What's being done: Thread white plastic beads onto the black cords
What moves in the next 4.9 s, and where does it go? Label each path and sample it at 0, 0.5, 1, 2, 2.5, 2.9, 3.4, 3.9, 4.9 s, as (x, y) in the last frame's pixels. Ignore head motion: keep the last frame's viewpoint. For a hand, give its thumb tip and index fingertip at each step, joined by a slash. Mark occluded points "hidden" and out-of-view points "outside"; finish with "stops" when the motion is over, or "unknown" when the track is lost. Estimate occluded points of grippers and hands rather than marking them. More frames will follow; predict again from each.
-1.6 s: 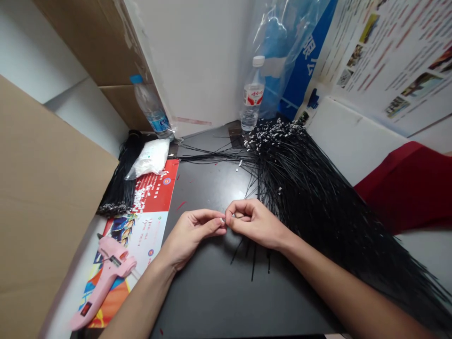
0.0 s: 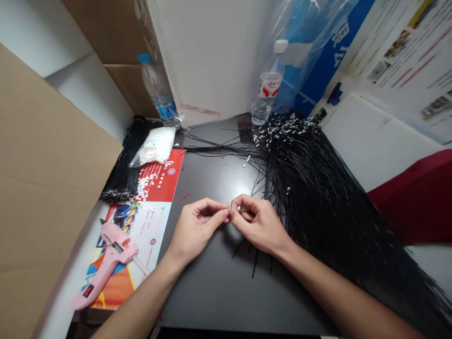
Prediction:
thin black cord: (241, 211) (240, 210) (240, 211) (238, 209) (234, 206) (229, 209) (235, 208) (234, 208) (230, 207)
small white plastic bead: (230, 211) (229, 213) (231, 211) (230, 206) (229, 201) (226, 207) (231, 207) (230, 207) (226, 205)

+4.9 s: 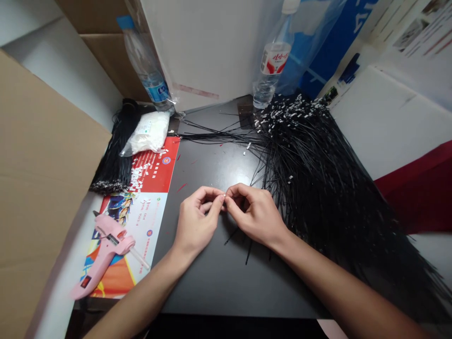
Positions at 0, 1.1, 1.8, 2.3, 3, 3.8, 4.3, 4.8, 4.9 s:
thin black cord: (229, 197) (226, 196) (276, 180) hidden hidden hidden hidden hidden hidden
thin black cord: hidden hidden hidden hidden hidden (187, 143) (174, 117) (232, 134) (227, 165)
small white plastic bead: hidden hidden hidden hidden hidden (153, 160) (171, 163) (200, 149) (207, 153)
left hand: (226, 195)/(225, 196) (226, 194)/(224, 196) (225, 188)/(218, 184) (166, 187)/(176, 185) (148, 172)/(154, 170) (152, 165)/(157, 162) (174, 170)/(169, 163) (200, 155)/(197, 147) (207, 156)/(204, 150)
right hand: (227, 200)/(225, 203) (226, 200)/(226, 206) (286, 169)/(284, 179) (254, 137)/(259, 139) (208, 146)/(210, 144) (188, 149)/(189, 147) (172, 92)/(169, 101) (245, 152)/(245, 165) (236, 161)/(234, 172)

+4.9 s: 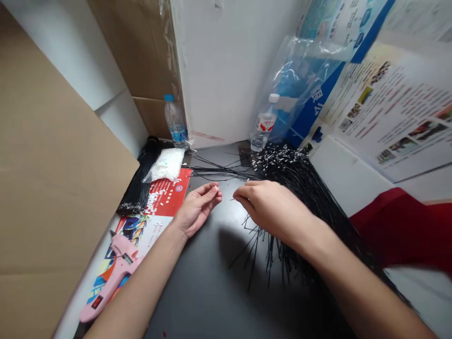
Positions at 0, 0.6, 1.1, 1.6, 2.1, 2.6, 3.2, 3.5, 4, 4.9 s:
thin black cord: (233, 198) (227, 202) (228, 204) (227, 205) (228, 206) (228, 207) (229, 208) stops
small white plastic bead: (217, 187) (217, 199) (224, 204) (223, 205) (225, 206) (224, 206) (225, 207) (225, 208) (226, 210) (227, 212)
left hand: (217, 190)/(216, 185) (219, 199)/(219, 195) (227, 205)/(225, 201) (228, 206)/(224, 202) (228, 205)/(224, 203) (227, 206)/(222, 203) (227, 207)/(223, 205) (228, 208)/(225, 207) (230, 210)/(224, 207) (228, 210)/(220, 206)
right hand: (240, 195)/(238, 204) (230, 201)/(225, 204) (227, 206)/(224, 208) (227, 207)/(225, 210) (227, 208)/(226, 211) (228, 210)/(226, 208) (231, 209)/(228, 213) (230, 211)/(229, 217) (228, 213)/(231, 222) (231, 212)/(230, 214)

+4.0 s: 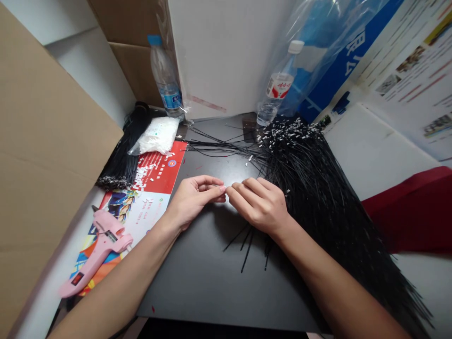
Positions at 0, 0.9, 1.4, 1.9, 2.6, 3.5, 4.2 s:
thin black cord: (227, 188) (228, 189) (229, 188) (228, 188) (307, 160) hidden hidden
thin black cord: hidden hidden hidden hidden hidden (188, 146) (197, 133)
left hand: (230, 188)/(223, 185) (228, 187)/(218, 183) (229, 186)/(216, 187) (228, 186)/(218, 186) (182, 176)/(184, 171) (154, 178)/(161, 178) (172, 173)/(177, 170)
right hand: (227, 191)/(230, 202) (231, 190)/(230, 193) (228, 188)/(228, 192) (228, 189)/(227, 193) (306, 161)/(316, 163) (193, 147)/(192, 149) (203, 138)/(192, 126)

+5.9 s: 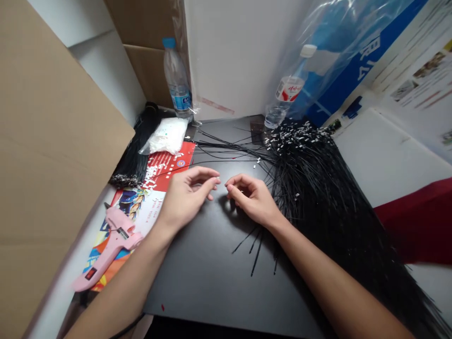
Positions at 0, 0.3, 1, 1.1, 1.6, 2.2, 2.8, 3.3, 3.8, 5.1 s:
thin black cord: (226, 186) (229, 187) (228, 189) (228, 188) (230, 184) (236, 185) (235, 189) (236, 190) (234, 191) (233, 193)
small white plastic bead: (218, 179) (225, 186) (224, 188) (224, 186) (227, 187) (228, 190) (230, 188) (232, 192) stops
left hand: (221, 179)/(218, 175) (233, 185)/(227, 181) (232, 186)/(224, 187) (232, 185)/(224, 185) (234, 189)/(227, 185) (234, 191)/(227, 186) (235, 192)/(229, 184) (236, 193)/(231, 190) stops
right hand: (225, 187)/(226, 190) (229, 188)/(230, 189) (229, 189)/(230, 190) (229, 189)/(230, 190) (230, 186)/(228, 188) (240, 188)/(236, 190) (238, 191)/(238, 196) (238, 195)/(238, 197) (239, 199)/(235, 198) (236, 194)/(235, 197)

